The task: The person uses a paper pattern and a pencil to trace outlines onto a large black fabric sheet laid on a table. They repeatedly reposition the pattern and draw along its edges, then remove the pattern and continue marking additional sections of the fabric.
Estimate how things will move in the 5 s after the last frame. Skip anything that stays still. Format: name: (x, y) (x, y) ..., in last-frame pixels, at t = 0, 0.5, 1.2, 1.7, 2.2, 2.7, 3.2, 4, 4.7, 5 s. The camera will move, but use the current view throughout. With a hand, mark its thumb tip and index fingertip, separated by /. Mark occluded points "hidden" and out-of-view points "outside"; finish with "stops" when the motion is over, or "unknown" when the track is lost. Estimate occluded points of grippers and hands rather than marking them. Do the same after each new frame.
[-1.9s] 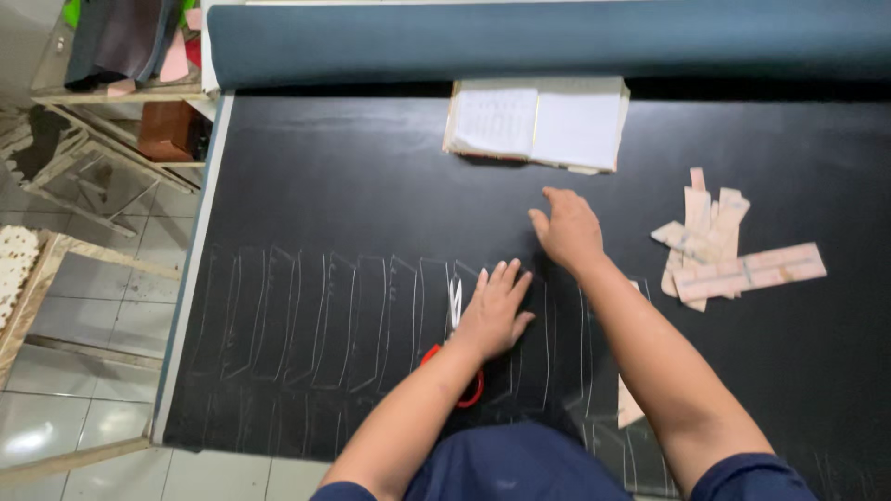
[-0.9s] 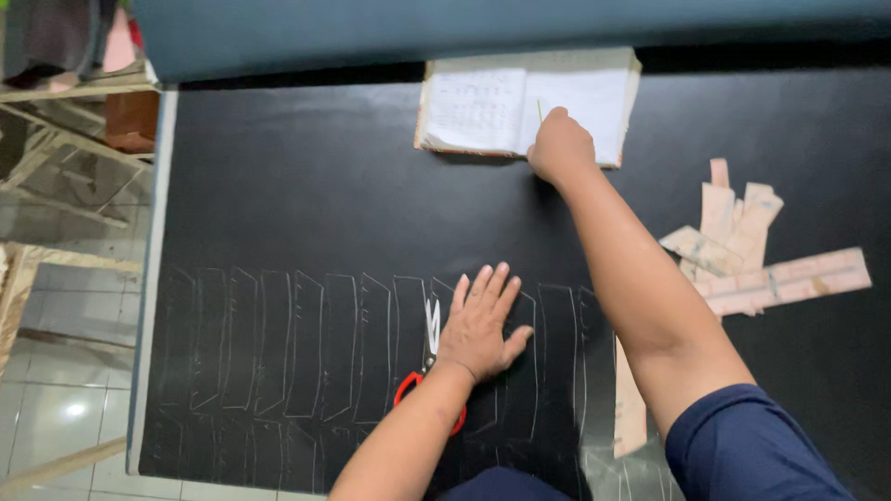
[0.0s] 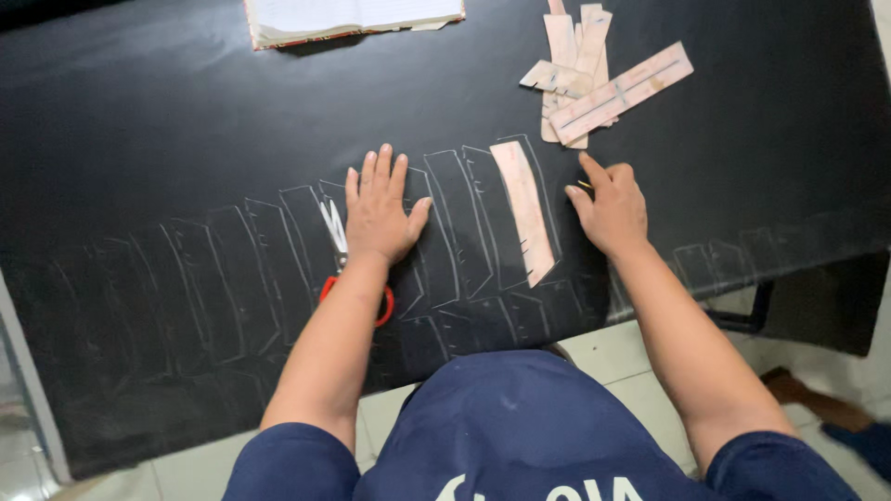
pink notched paper pattern: (525, 212) (525, 212) (609, 145) (589, 194) (579, 185) (586, 186) (586, 181) (575, 188) (567, 203) (565, 202)
thin yellow marking pencil: (589, 186) hidden hidden (612, 239) (601, 235) (599, 240) (609, 296) (603, 263) (597, 234) (595, 235)
left hand: (426, 200)/(399, 153) (521, 265)/(489, 225) (502, 270)/(479, 234) (491, 288)/(480, 258) (507, 298)/(487, 270) (528, 342)/(508, 315) (562, 336)/(558, 302) (499, 307)/(491, 282) (539, 243)/(548, 215) (531, 240)/(545, 217)
right hand: (570, 192)/(584, 159) (557, 58)/(568, 20) (645, 98)/(647, 84) (604, 241)/(604, 230) (590, 236)/(589, 223) (590, 242)/(589, 226) (593, 304)/(593, 267) (578, 233)/(586, 206) (581, 242)/(576, 212) (580, 242)/(574, 213)

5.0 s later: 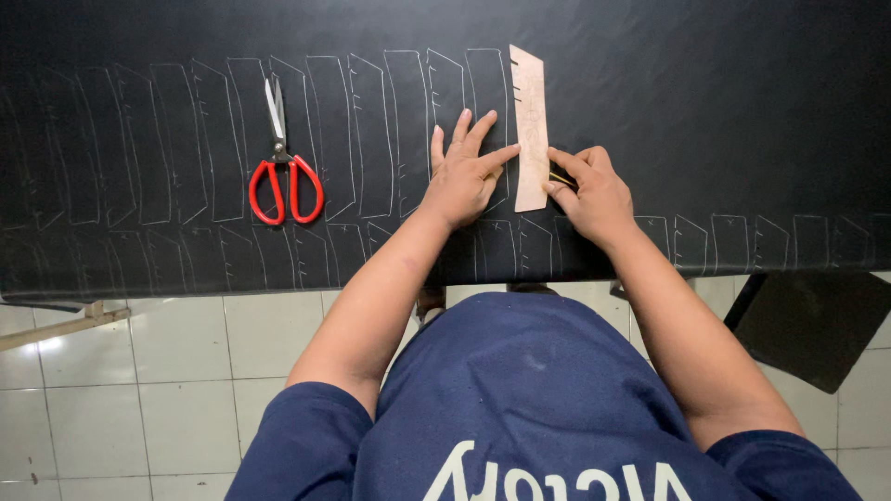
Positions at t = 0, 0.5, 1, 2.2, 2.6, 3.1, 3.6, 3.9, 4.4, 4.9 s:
thin yellow marking pencil: (561, 178) (560, 179) (558, 180) (568, 118) (524, 149) (521, 139) (528, 102) (523, 96) (523, 73) (523, 58)
left hand: (497, 172)/(517, 149) (515, 190)/(516, 151) (512, 188)/(514, 152) (527, 198)/(525, 178) (535, 194)/(523, 158) (539, 195)/(526, 169) (536, 187)/(536, 157) (537, 186)/(540, 150) (538, 176)/(539, 156) (535, 171)/(539, 144)
right hand: (548, 186)/(551, 152) (546, 187)/(549, 153) (544, 189)/(549, 154) (560, 134)/(555, 128) (518, 145)/(526, 146) (513, 136)/(522, 135) (527, 97)/(533, 98) (520, 90)/(525, 89) (518, 72)/(524, 69) (517, 58)/(522, 55)

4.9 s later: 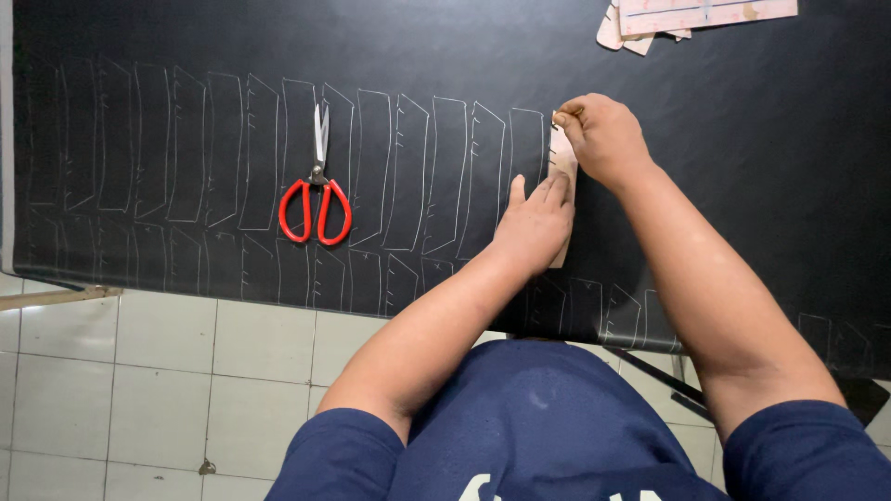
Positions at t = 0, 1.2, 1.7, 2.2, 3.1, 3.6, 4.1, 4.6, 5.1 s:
pink notched paper pattern: (562, 181) (563, 185) (564, 188) (564, 188) (565, 189) (560, 187) (605, 214) (595, 193) (594, 191)
thin yellow marking pencil: (561, 118) (589, 129) (580, 247) (569, 268) (562, 222) (602, 231) (652, 238) (622, 232) (617, 242)
left hand: (557, 223)/(563, 198) (552, 218)/(562, 203) (544, 243)/(564, 201) (543, 244)/(565, 190) (549, 201)/(563, 196) (552, 221)/(538, 204) (583, 205)/(595, 191) (572, 245)/(582, 187) (570, 242)/(582, 183)
right hand: (556, 117)/(561, 115) (591, 122)/(595, 123) (583, 252)/(582, 248) (571, 274)/(570, 268) (553, 225)/(557, 222) (593, 230)/(577, 224) (637, 235)/(620, 241) (603, 233)/(608, 221) (600, 243)/(606, 221)

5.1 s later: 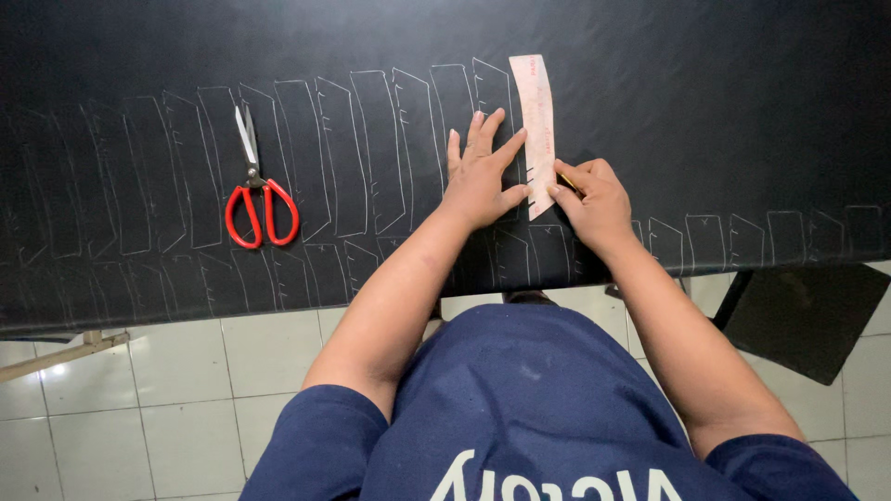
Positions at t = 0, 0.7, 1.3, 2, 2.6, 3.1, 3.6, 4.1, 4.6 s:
thin yellow marking pencil: (571, 184) (566, 186) (565, 186) (534, 151) (528, 83) (521, 44) (554, 49) (569, 184) (569, 204)
left hand: (525, 195)/(524, 131) (526, 200)/(525, 134) (526, 199)/(525, 133) (545, 204)/(533, 166) (548, 193)/(546, 166) (544, 191)/(544, 155) (551, 194)/(548, 159) (537, 187)/(542, 180) (527, 186)/(536, 182)
right hand: (554, 189)/(556, 165) (552, 191)/(555, 167) (551, 192)/(554, 168) (532, 143)/(536, 144) (526, 80)/(530, 77) (519, 43)/(521, 41) (554, 37)/(560, 39) (574, 186)/(575, 183) (571, 206)/(572, 202)

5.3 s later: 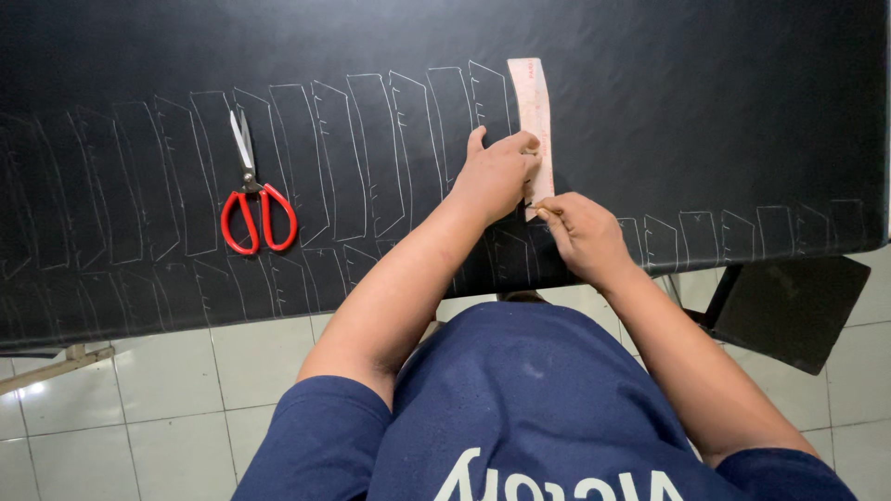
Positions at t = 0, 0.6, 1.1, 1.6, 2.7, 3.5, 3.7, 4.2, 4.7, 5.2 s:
pink notched paper pattern: (536, 136) (535, 139) (534, 137) (528, 139) (565, 135) stops
thin yellow marking pencil: (540, 209) (542, 183) (542, 166) (578, 186) (597, 168) (599, 174) (598, 173) (596, 173) (573, 126) (558, 109)
left hand: (522, 186)/(532, 171) (523, 167)/(532, 172) (513, 168)/(530, 170) (527, 158)/(510, 147) (552, 185)/(551, 129) (552, 187)/(549, 132) (551, 186)/(549, 131) (554, 185)/(564, 154) (576, 187)/(555, 149) (578, 185)/(568, 170)
right hand: (544, 214)/(542, 206) (545, 187)/(547, 181) (551, 169)/(551, 169) (569, 165)/(551, 162) (584, 180)/(581, 153) (583, 184)/(580, 158) (582, 184)/(581, 157) (581, 183)/(580, 157) (574, 114)/(571, 114) (555, 108)/(559, 110)

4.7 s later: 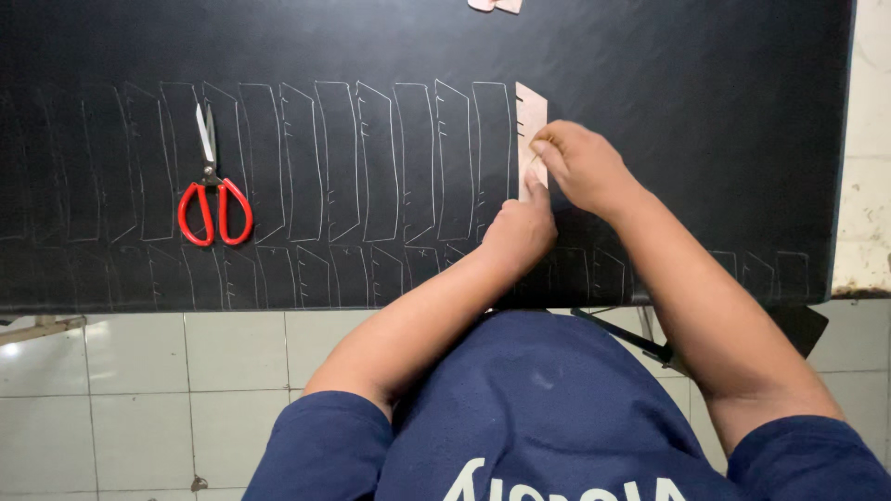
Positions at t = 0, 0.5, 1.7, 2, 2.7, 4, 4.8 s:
thin yellow marking pencil: (536, 156) (523, 139) (533, 86) (528, 87) (554, 96) (529, 248) (575, 203)
left hand: (542, 213)/(525, 174) (542, 212)/(535, 196) (543, 207)/(541, 194) (538, 209)/(536, 193) (532, 205)/(539, 188) (524, 217)/(536, 170) (510, 199)/(515, 179)
right hand: (536, 145)/(536, 144) (519, 138)/(525, 139) (527, 82)/(531, 83) (526, 83)/(530, 82) (554, 88)/(560, 86) (530, 255)/(530, 247) (566, 200)/(555, 210)

